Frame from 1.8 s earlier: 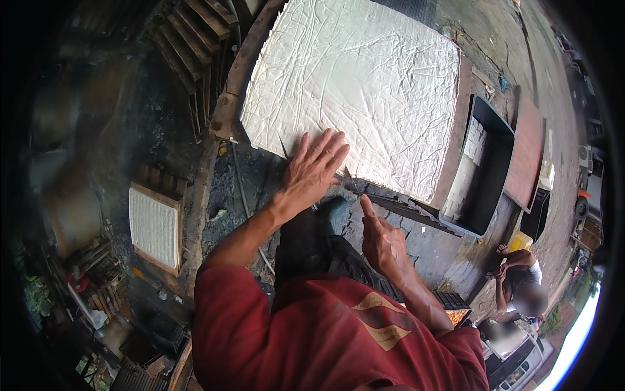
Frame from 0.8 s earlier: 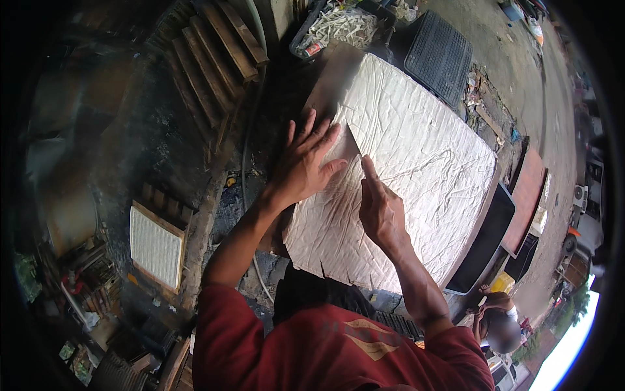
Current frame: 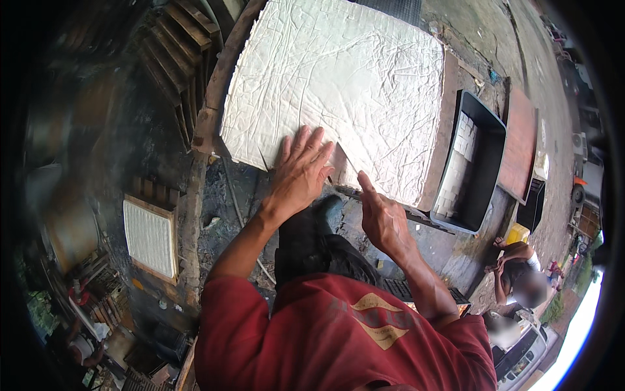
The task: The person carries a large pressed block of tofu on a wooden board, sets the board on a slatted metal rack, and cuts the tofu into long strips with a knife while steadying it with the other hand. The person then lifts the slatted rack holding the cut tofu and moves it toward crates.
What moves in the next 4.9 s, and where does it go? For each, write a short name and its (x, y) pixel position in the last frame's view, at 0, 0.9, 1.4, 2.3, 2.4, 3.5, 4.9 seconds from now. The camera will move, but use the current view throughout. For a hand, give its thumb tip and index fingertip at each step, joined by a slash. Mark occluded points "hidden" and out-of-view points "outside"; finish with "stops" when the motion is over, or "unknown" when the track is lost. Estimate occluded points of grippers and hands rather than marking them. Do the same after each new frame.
kitchen knife: (353, 167) (296, 31) (307, 55) (385, 185) (387, 190) (289, 5) (408, 189)
left hand: (331, 169)/(329, 142) (282, 40)/(270, 20) (278, 40)/(272, 23) (364, 183)/(366, 157) (368, 187)/(373, 161) (288, 21)/(278, 5) (385, 191)/(382, 161)
right hand: (365, 201)/(364, 173) (306, 54)/(305, 32) (321, 85)/(316, 51) (397, 220)/(395, 190) (399, 226)/(397, 196) (303, 23)/(301, 9) (419, 216)/(417, 193)

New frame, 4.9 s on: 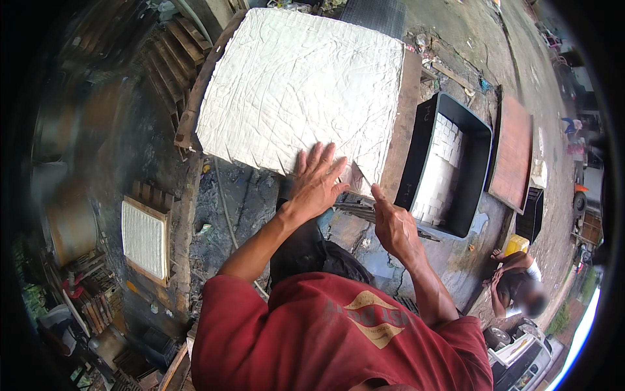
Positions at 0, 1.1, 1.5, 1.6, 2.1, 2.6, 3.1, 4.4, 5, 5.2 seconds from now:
kitchen knife: (367, 182) (288, 22) (299, 40) (309, 54) (350, 110) (377, 156) (354, 78) (371, 111) (410, 125) (355, 57)
left hand: (346, 185)/(343, 157) (275, 115)/(260, 84) (273, 113)/(259, 85) (273, 113)/(258, 84) (268, 101)/(256, 77) (266, 94)/(254, 71) (270, 103)/(255, 78) (267, 97)/(253, 74) (266, 98)/(252, 75) (267, 106)/(254, 80)
right hand: (380, 209)/(378, 186) (294, 37)/(296, 22) (307, 58)/(305, 35) (319, 74)/(316, 51) (360, 132)/(358, 112) (389, 183)/(387, 162) (368, 103)/(367, 87) (382, 131)/(379, 114) (424, 148)/(420, 128) (366, 73)/(365, 58)

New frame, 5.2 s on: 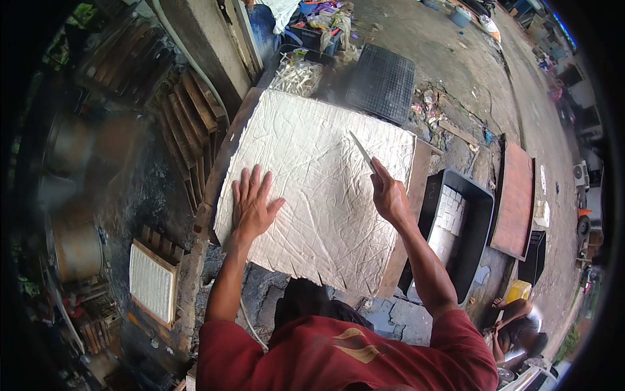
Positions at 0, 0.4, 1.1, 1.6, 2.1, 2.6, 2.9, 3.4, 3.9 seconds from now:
kitchen knife: (366, 156) (345, 123) (394, 211) (393, 164) (375, 140) (398, 181) (430, 196) (389, 138) (435, 182)
right hand: (375, 176)/(375, 157) (353, 141)/(352, 128) (405, 230)/(403, 215) (400, 186)/(401, 169) (384, 159)/(382, 145) (408, 200)/(403, 184) (437, 211)/(435, 193) (399, 154)/(395, 139) (440, 196)/(438, 181)

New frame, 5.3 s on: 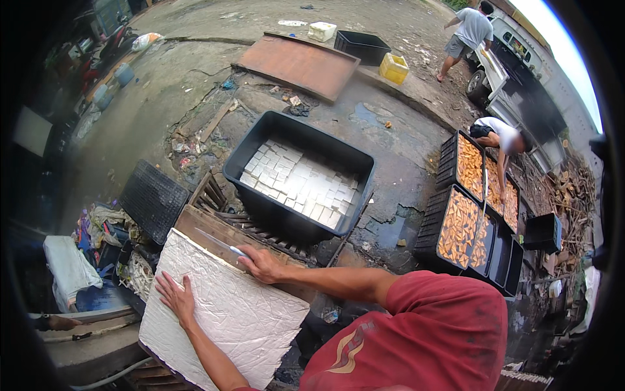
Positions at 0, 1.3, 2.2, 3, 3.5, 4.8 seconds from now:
kitchen knife: (227, 246) (254, 246) (253, 241) (263, 235) (288, 278) outside
left hand: (184, 278)/(161, 275) (224, 272)/(191, 269) (256, 350)/(225, 354) (222, 346)/(194, 347) outside outside
right hand: (238, 262)/(235, 251) (258, 258)/(256, 249) (256, 249)/(251, 239) (265, 242)/(268, 239) (297, 280)/(301, 280) outside

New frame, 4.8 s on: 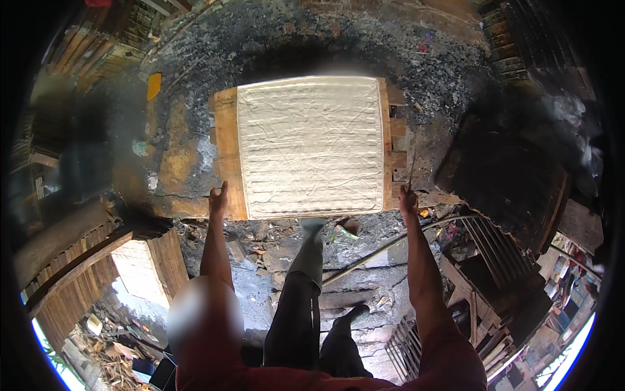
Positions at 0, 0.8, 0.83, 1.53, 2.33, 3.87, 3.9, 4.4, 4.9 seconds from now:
kitchen knife: (410, 178) (418, 186) (418, 187) (465, 347) (464, 390) (470, 386) (468, 386) outside outside
ridged white tofu slab: (311, 149) (316, 157) (315, 160) (485, 286) (511, 351) (512, 354) (510, 355) (509, 362) (511, 356)
light brown wooden board: (303, 152) (305, 160) (304, 163) (468, 263) (507, 339) (510, 337) (509, 339) (507, 348) (512, 354)
left hand: (228, 183)/(217, 190) (210, 187)/(213, 204) (207, 189)/(210, 206) (308, 172)/(270, 192) (537, 286)/(527, 284) (533, 304)/(529, 289) (534, 307)/(530, 292) (504, 365)/(518, 351) (517, 351)/(533, 335)
right hand: (399, 186)/(399, 194) (405, 193)/(404, 196) (406, 195)/(405, 200) (459, 346)/(453, 338) (465, 388)/(462, 384) (469, 384)/(467, 381) (468, 384)/(466, 380) outside/(467, 389) outside

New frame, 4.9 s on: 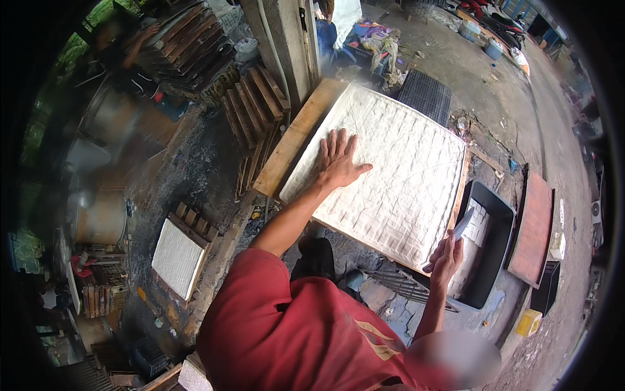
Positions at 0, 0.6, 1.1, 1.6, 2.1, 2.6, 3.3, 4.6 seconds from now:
kitchen knife: (460, 229) (384, 111) (351, 117) (330, 151) (312, 186) (328, 187) (391, 197) (413, 133)
thin strip of tofu trimming: hidden hidden hidden hidden (293, 185) (292, 178) (354, 69) hidden
left hand: (372, 163)/(355, 131) (361, 109)/(359, 90) (333, 114)/(336, 108) (306, 149)/(309, 140) (289, 184)/(291, 168) (305, 200)/(298, 159) (359, 72)/(347, 65) (418, 112)/(420, 113)
right hand: (454, 234)/(445, 235) (386, 106)/(389, 128) (352, 113)/(365, 129) (329, 147)/(344, 162) (311, 183)/(329, 193) (329, 187)/(346, 199) (393, 195)/(380, 210) (415, 128)/(420, 129)

